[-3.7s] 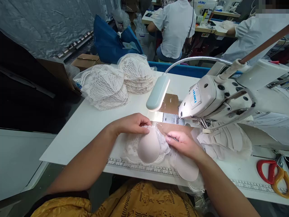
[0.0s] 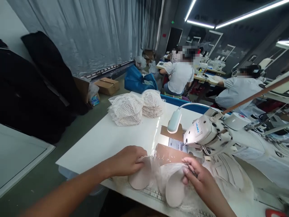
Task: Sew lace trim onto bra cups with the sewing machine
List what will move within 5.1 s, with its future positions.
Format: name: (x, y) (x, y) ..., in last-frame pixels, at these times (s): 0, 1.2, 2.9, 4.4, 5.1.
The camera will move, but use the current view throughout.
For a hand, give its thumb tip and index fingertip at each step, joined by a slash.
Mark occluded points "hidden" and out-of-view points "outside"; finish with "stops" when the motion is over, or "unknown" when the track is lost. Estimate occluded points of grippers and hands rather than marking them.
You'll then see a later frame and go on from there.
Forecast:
lace-covered padded bra cup: (140, 174) hidden (227, 201) (123, 146) (123, 146)
lace-covered padded bra cup: (174, 186) hidden (218, 203) (181, 169) (183, 207)
small metal thread snips: (191, 171) (191, 193) hidden (216, 196) (216, 196)
left hand: (141, 164)/(139, 167) (173, 173)/(185, 162) (242, 203)/(242, 188) (163, 197)/(170, 166) outside/(174, 176)
right hand: (184, 168)/(180, 163) (199, 192)/(186, 179) (210, 208)/(210, 189) (177, 205)/(173, 201) (180, 206)/(178, 207)

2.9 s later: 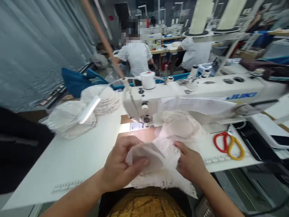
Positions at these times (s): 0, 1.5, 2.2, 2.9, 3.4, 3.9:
lace-covered padded bra cup: (145, 159) (75, 158) stops
lace-covered padded bra cup: (171, 158) (113, 153) (116, 184) (116, 178) (116, 158) (117, 159)
left hand: (145, 157)/(144, 144) (100, 186)/(103, 156) (99, 212)/(117, 160) (110, 183)/(120, 179) unknown
right hand: (167, 165)/(166, 150) (118, 184)/(118, 182) (120, 183)/(122, 184) (132, 159)/(133, 170) (119, 164)/(133, 167) (128, 158)/(139, 162)

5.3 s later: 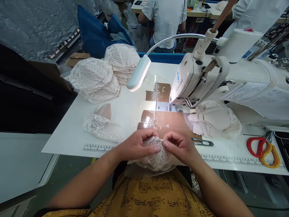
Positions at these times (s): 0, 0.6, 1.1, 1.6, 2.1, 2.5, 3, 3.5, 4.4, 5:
lace-covered padded bra cup: (102, 124) (102, 124) (102, 124) (102, 124) (102, 124) (102, 124) (102, 124) (102, 140) (237, 147) (148, 141)
lace-covered padded bra cup: (154, 156) (149, 122) (154, 113) (157, 116) (157, 110) (157, 108) (142, 118) (136, 120) (111, 119) (95, 117)
left hand: (161, 149)/(160, 145) (142, 112)/(138, 117) (171, 121)/(166, 125) (168, 116)/(170, 114) (166, 112)/(170, 111) (165, 112)/(169, 106) (144, 115)/(145, 109) (77, 126)/(86, 127) (119, 131)/(116, 118) (126, 137)/(133, 127)
right hand: (163, 143)/(164, 147) (180, 129)/(176, 129) (178, 119)/(171, 119) (178, 119)/(170, 115) (178, 119)/(168, 111) (178, 120)/(169, 113) (177, 120)/(170, 115) (162, 134)/(158, 119) (225, 161)/(206, 161) (174, 153)/(173, 159)

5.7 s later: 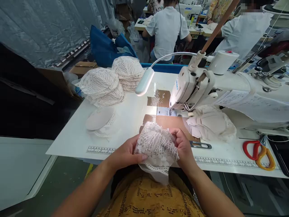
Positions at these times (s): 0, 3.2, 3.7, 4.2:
lace-covered padded bra cup: (156, 149) (154, 139) (154, 142) (152, 153)
right hand: (161, 147)/(167, 137) (158, 155)/(159, 149) (158, 160)/(156, 146) (155, 152)/(157, 149)

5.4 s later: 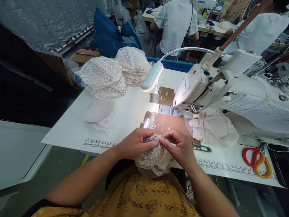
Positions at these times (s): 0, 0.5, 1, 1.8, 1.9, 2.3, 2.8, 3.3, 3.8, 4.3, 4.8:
lace-covered padded bra cup: (154, 157) (156, 153) (147, 125) (158, 112) (158, 115) (158, 110) (158, 108) (159, 105) (158, 105) (154, 123) (160, 129)
left hand: (159, 143)/(157, 146) (163, 141)/(160, 145) (142, 112)/(136, 117) (173, 123)/(169, 126) (172, 121)/(171, 124) (171, 117)/(172, 116) (168, 114)/(171, 112) (167, 113)/(170, 108) (164, 111)/(167, 107) (157, 126)/(160, 128) (163, 135)/(169, 129)
right hand: (161, 139)/(162, 140) (164, 140)/(165, 142) (179, 132)/(176, 131) (177, 126)/(171, 126) (177, 126)/(171, 125) (179, 123)/(171, 116) (179, 125)/(170, 116) (178, 124)/(170, 116) (178, 124)/(169, 117) (175, 123)/(169, 122) (176, 123)/(172, 123)

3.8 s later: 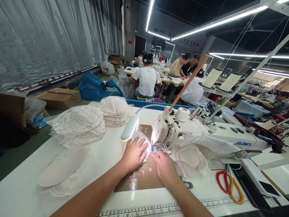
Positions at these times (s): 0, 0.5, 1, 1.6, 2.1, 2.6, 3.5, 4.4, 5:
lace-covered padded bra cup: (139, 145) (136, 167) (143, 174) (141, 176) (142, 173) (141, 171) (141, 165) (138, 165) (137, 162)
left hand: (145, 151)/(148, 146) (139, 171)/(142, 174) (146, 182)/(152, 172) (149, 166)/(153, 155) (150, 163)/(153, 153) (147, 162)/(152, 151) (144, 160)/(151, 152) (146, 169)/(151, 170) (146, 171)/(153, 170)
right hand: (160, 163)/(151, 156) (157, 163)/(151, 163) (158, 162)/(154, 163) (161, 163)/(153, 158) (162, 161)/(155, 158) (161, 160)/(156, 159) (161, 161)/(155, 156) (161, 179)/(153, 176) (161, 180)/(153, 172)

